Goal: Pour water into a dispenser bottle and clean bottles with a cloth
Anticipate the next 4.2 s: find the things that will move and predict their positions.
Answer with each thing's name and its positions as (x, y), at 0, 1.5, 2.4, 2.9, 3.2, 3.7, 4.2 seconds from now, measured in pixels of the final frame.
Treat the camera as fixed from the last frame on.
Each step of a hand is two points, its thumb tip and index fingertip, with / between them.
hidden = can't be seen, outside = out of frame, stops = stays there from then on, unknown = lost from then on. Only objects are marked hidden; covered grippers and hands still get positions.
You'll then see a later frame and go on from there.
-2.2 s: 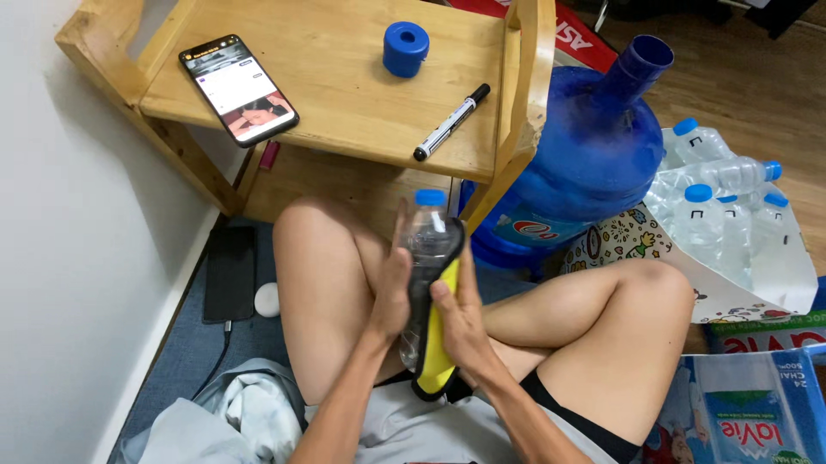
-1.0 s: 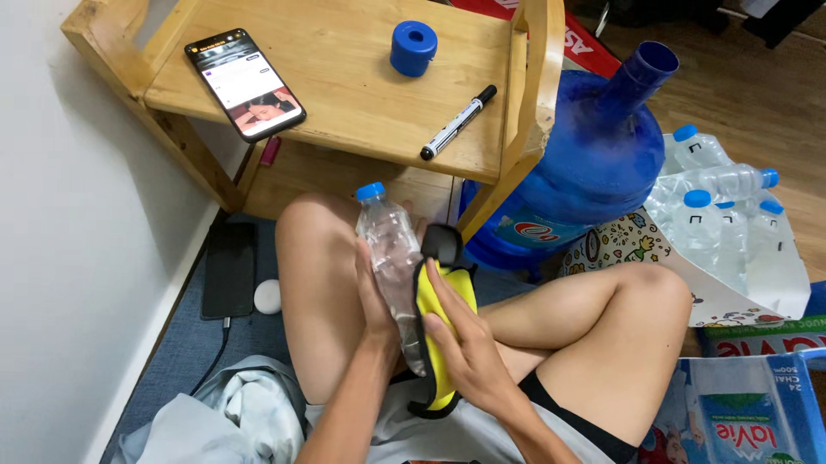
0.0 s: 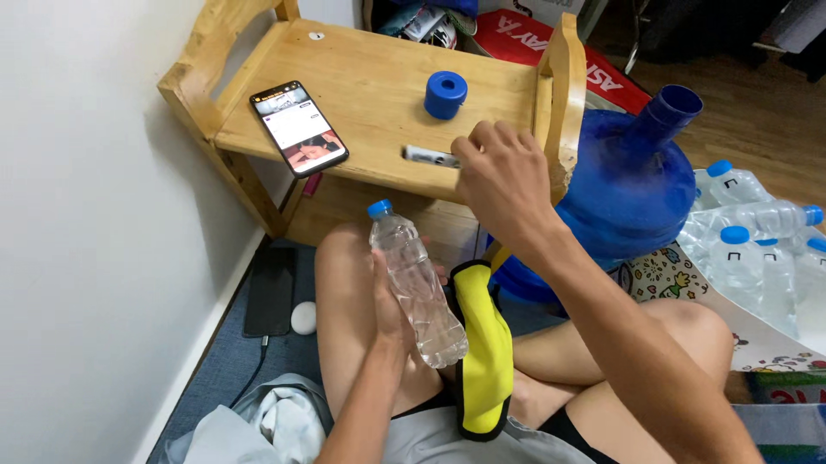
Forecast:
clear water bottle with blue cap: (417, 286) (422, 288) (445, 301) (464, 249) (478, 116) (494, 80) (505, 75)
black and white marker: (445, 159) (498, 272) (502, 286) (504, 273) (532, 212) (552, 197) (538, 203)
black marker cap: hidden (488, 251) (493, 251) (502, 234) (528, 172) (548, 146) (518, 158)
left hand: (369, 254)/(424, 238) (380, 258)/(431, 239) (432, 275)/(451, 253) (463, 223)/(470, 199) (502, 101)/(480, 55) (552, 82)/(483, 19) (469, 151)/(473, 120)
right hand: (472, 168)/(463, 157) (493, 257)/(473, 247) (499, 271)/(481, 259) (498, 267)/(490, 245) (524, 217)/(519, 186) (550, 202)/(527, 179) (547, 204)/(507, 199)

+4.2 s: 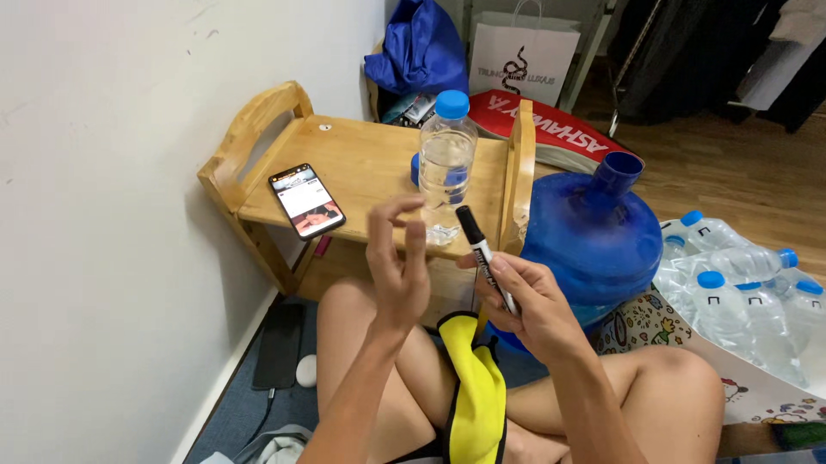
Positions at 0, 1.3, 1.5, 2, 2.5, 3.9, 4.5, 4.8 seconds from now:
black and white marker: (487, 260) (594, 193) (566, 187) (556, 172) (539, 158) (538, 155) (536, 279) (549, 303)
black marker cap: (469, 224) hidden hidden (409, 129) hidden hidden (397, 224) (455, 245)
left hand: (413, 223)/(421, 199) (472, 177)/(411, 111) (498, 197)/(426, 102) (479, 171)/(441, 112) (482, 160)/(436, 117) (486, 165)/(437, 118) (386, 214)/(388, 185) (447, 236)/(462, 205)
right hand: (494, 261)/(463, 258) (578, 188)/(577, 170) (554, 166)/(550, 158) (521, 138)/(525, 155) (500, 120)/(505, 143) (498, 117)/(500, 140) (545, 288)/(509, 250) (550, 304)/(533, 278)

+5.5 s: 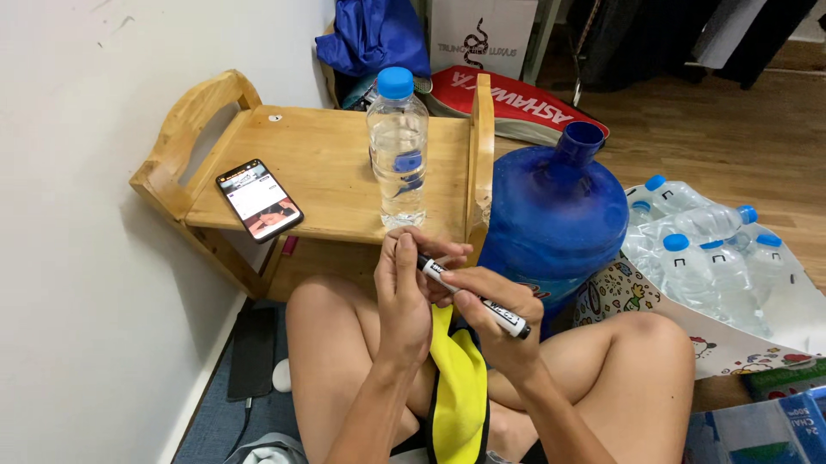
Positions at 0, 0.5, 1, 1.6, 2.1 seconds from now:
clear water bottle with blue cap: (399, 151) (399, 151) (396, 146) (379, 205) (565, 307)
black and white marker: (474, 296) (470, 270) (442, 221) (442, 209) (442, 209)
black marker cap: (421, 260) (434, 233) (448, 188) (451, 178) (451, 178)
left hand: (401, 238)/(420, 238) (360, 224)/(363, 206) (429, 202)/(366, 151) (426, 260)/(378, 219) (534, 388)/(514, 309)
right hand: (456, 289)/(442, 276) (485, 287)/(487, 278) (427, 253)/(435, 227) (395, 278)/(453, 164) (520, 345)/(520, 276)

